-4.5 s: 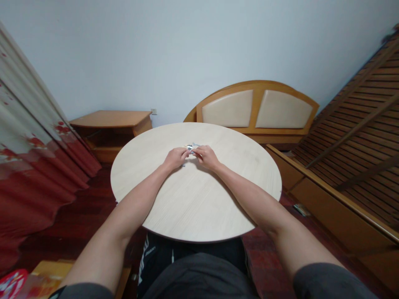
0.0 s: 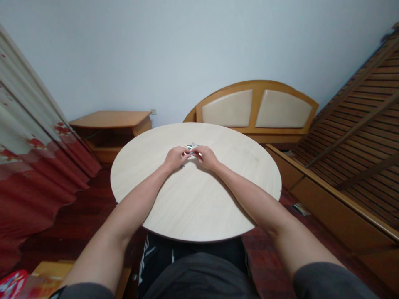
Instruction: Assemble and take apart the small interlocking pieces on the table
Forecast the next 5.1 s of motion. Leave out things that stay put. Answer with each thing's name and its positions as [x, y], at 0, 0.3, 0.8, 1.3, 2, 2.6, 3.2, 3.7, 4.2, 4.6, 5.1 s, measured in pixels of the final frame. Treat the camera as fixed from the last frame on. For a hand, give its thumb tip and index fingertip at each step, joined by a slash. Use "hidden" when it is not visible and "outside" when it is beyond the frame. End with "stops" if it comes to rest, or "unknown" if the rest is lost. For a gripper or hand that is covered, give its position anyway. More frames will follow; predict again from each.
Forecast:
small gray interlocking piece: [190, 154] [190, 154] [190, 154] [190, 154] [190, 154] [181, 161] [182, 165] stops
small gray interlocking piece: [196, 145] [196, 145] [196, 145] [196, 145] [196, 145] [196, 145] [196, 145] [196, 146] [216, 151] [212, 151] [215, 157]
left hand: [190, 156]/[191, 154] [190, 155]/[190, 154] [190, 155]/[191, 154] [190, 155]/[191, 153] [189, 155]/[189, 154] [182, 165]/[181, 163] [185, 168]/[183, 166] [183, 156]/[182, 163] [183, 155]/[182, 162] [183, 152]/[183, 158] [184, 152]/[184, 159]
right hand: [193, 155]/[190, 154] [193, 155]/[190, 155] [191, 154]/[190, 156] [192, 152]/[191, 154] [192, 155]/[191, 155] [193, 155]/[192, 156] [200, 146]/[198, 150] [196, 144]/[197, 149] [218, 152]/[215, 148] [217, 154]/[211, 147] [216, 160]/[215, 159]

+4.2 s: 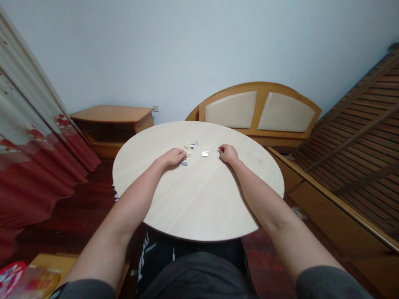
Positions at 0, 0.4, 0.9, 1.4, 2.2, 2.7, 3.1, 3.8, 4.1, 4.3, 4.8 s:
small gray interlocking piece: [219, 150] [215, 151] [217, 157] [194, 155] stops
left hand: [186, 153]/[185, 160] [186, 150]/[186, 157] [187, 150]/[186, 157] [192, 156]/[191, 156] stops
right hand: [220, 151]/[217, 148] [219, 154]/[214, 146] [218, 159]/[217, 158] [197, 156]/[195, 156] stops

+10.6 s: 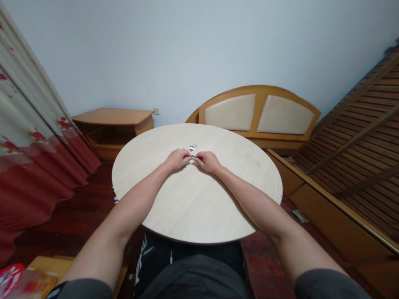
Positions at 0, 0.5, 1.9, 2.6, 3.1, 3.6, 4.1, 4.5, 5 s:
small gray interlocking piece: [193, 157] [193, 156] [180, 163] [183, 167] stops
small white interlocking piece: [191, 148] [191, 148] [191, 148] [191, 148] [191, 148] [191, 148] [197, 149] [223, 152] [218, 148]
left hand: [191, 158]/[191, 161] [192, 157]/[194, 157] [183, 168]/[182, 164] [185, 168]/[185, 164] [185, 160]/[183, 162] [184, 156]/[184, 160] [184, 156]/[184, 159] [184, 156]/[184, 159] [186, 152]/[185, 155]
right hand: [194, 159]/[195, 161] [195, 159]/[195, 162] [202, 150]/[200, 153] [203, 150]/[201, 153] [202, 151]/[199, 150] [196, 150]/[193, 149] [203, 150]/[199, 149] [223, 153]/[223, 151] [219, 150]/[217, 148]

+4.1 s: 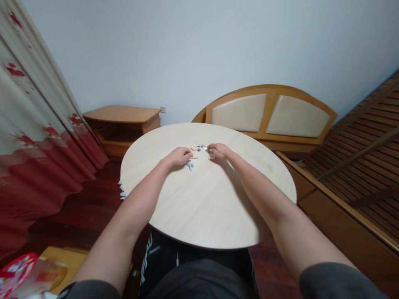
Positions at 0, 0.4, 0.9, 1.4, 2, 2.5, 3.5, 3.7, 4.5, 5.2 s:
small white interlocking piece: [205, 149] [232, 153] [227, 148] [199, 153] stops
left hand: [191, 155]/[191, 159] [192, 155]/[191, 159] [194, 152]/[193, 154] [200, 155]/[198, 159] [199, 157]/[198, 157] [200, 156]/[200, 157] [200, 158]/[200, 155] [201, 158]/[200, 155] [198, 156]/[199, 153] [199, 154]/[198, 153]
right hand: [211, 150]/[207, 149] [231, 154]/[231, 152] [227, 151]/[225, 149] [204, 157]/[200, 157] stops

